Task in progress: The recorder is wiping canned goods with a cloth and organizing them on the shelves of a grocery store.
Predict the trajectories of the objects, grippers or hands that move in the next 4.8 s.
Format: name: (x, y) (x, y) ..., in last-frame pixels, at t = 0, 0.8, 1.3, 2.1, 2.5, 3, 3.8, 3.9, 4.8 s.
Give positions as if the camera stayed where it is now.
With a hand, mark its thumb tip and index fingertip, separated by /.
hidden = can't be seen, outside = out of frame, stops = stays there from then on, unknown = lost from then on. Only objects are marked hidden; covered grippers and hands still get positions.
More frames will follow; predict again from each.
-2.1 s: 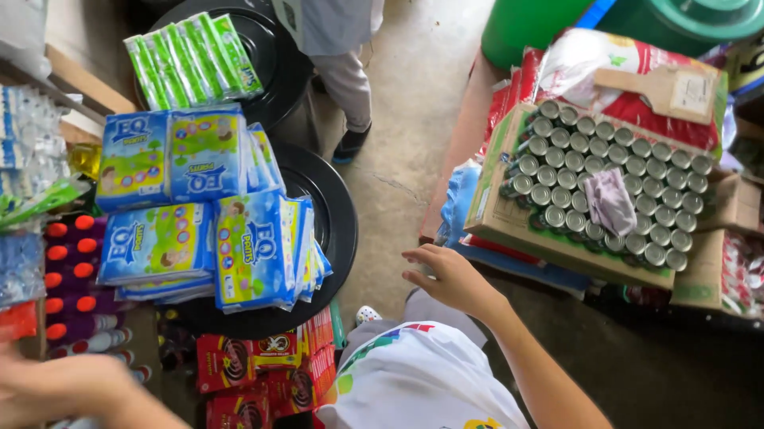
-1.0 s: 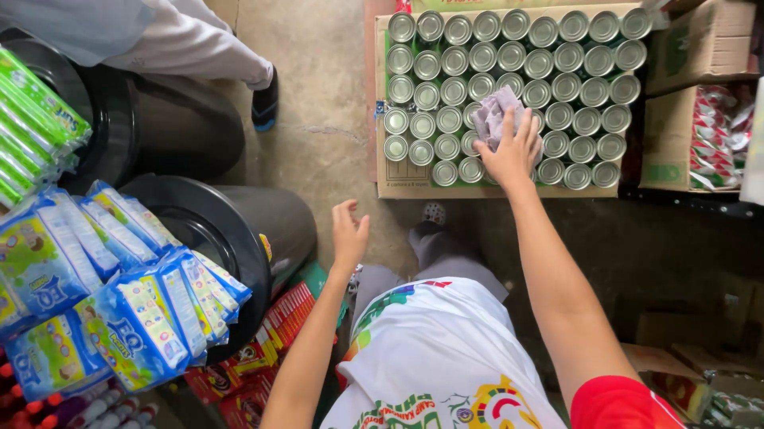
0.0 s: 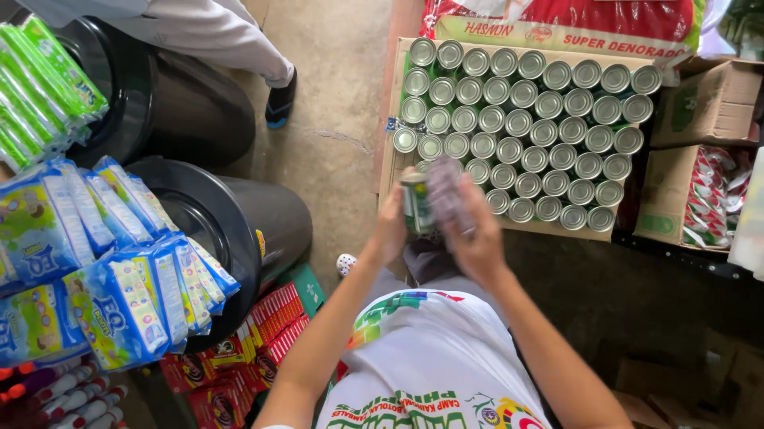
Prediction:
green KIM sardine can: (417, 203) (445, 237) (445, 243) (445, 256) (438, 252) (449, 238) hidden hidden (461, 210)
pale lilac cloth: (449, 194) (458, 207) (447, 208) (495, 184) (478, 202) (486, 185) (469, 201) (474, 201) (522, 196)
left hand: (396, 186)/(414, 171) (437, 180)/(468, 177) (436, 159)/(466, 154) (466, 247)/(467, 190) (455, 228)/(458, 183) (466, 231)/(464, 178) (442, 164)/(477, 164) (444, 163)/(482, 161) (441, 162)/(474, 163)
right hand: (454, 211)/(469, 177) (461, 217)/(480, 190) (444, 215)/(464, 190) (501, 200)/(503, 176) (469, 223)/(474, 207) (489, 194)/(484, 180) (456, 218)/(469, 203) (462, 218)/(477, 204) (492, 203)/(531, 191)

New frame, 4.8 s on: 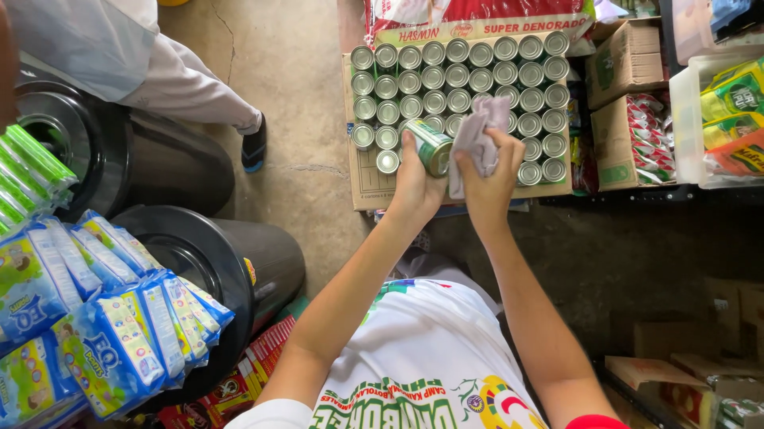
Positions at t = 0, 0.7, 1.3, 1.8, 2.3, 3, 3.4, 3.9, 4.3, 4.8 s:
green KIM sardine can: (426, 145) (427, 140) (422, 149) (428, 153) (417, 158) (408, 165) (400, 170) (390, 159) (323, 179) (211, 247)
pale lilac cloth: (480, 137) (467, 136) (459, 151) (459, 157) (466, 167) (451, 156) (462, 143) (485, 149) stops
left hand: (406, 133)/(435, 130) (407, 127)/(443, 121) (400, 135)/(443, 131) (404, 140)/(436, 136) (401, 140)/(413, 139) (385, 150)/(416, 145) (371, 151)/(408, 148) (358, 154)/(386, 139) (295, 187)/(304, 163) (209, 274)/(187, 246)
right hand: (457, 154)/(487, 134) (442, 158)/(476, 128) (439, 164)/(463, 136) (435, 175)/(457, 143) (467, 160)/(463, 153) (446, 160)/(452, 145) (446, 160)/(452, 142) (397, 150)/(391, 139) (329, 165)/(317, 159) (218, 223)/(209, 231)

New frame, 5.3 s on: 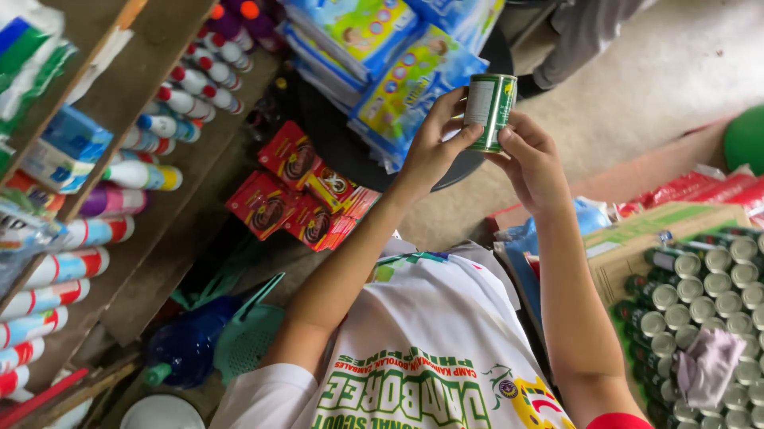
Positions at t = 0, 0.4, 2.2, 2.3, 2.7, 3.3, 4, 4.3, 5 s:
green KIM sardine can: (489, 113) (418, 66) hidden hidden hidden hidden hidden hidden hidden
left hand: (479, 127)/(471, 86) (420, 96)/(386, 49) unknown
right hand: (508, 130)/(494, 114) (431, 92)/(422, 65) unknown

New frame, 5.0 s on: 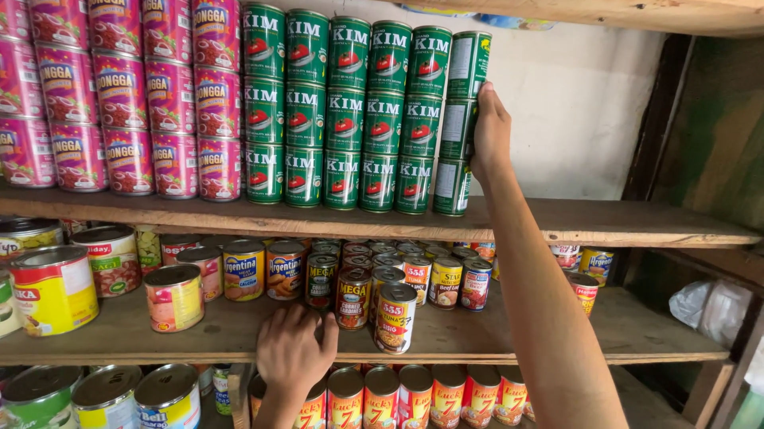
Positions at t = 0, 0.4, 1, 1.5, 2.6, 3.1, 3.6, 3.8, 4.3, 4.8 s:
green KIM sardine can: (458, 129) (458, 129) (456, 133) (459, 132) (480, 135) (484, 146) hidden hidden hidden hidden
green KIM sardine can: (451, 187) (451, 187) (451, 187) (451, 187) (493, 186) (501, 185) hidden hidden hidden (472, 182)
left hand: (329, 315)/(314, 328) (330, 316)/(314, 329) (331, 317)/(316, 330) (333, 315)/(318, 327) (341, 306)/(328, 318) (342, 303)/(331, 313) (340, 302)/(329, 308) (336, 305)/(325, 311) (346, 301)/(334, 311) (351, 301)/(339, 307)
right hand: (490, 86)/(466, 85) (489, 88)/(464, 87) (488, 88)/(460, 90) (487, 88)/(462, 89) (469, 176)/(476, 169) (471, 174)/(488, 169) (440, 217)/(442, 214) (430, 234)/(433, 232) (444, 223)/(446, 222) (477, 176)/(476, 170)

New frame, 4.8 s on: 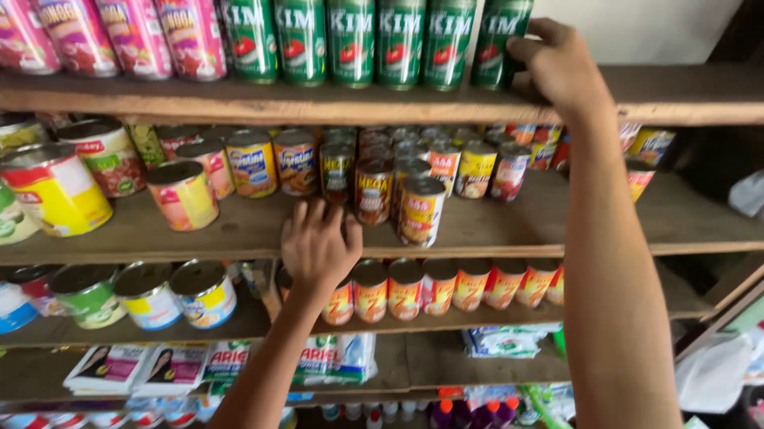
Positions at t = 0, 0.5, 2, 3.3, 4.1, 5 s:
green KIM sardine can: (499, 45) (495, 53) (452, 37) (456, 26) (463, 25) (475, 12)
right hand: (511, 41)/(511, 33) (498, 19)/(521, 38) (449, 3)/(455, 10) (457, 21)/(481, 18) (464, 8)/(480, 9) outside/(492, 10)

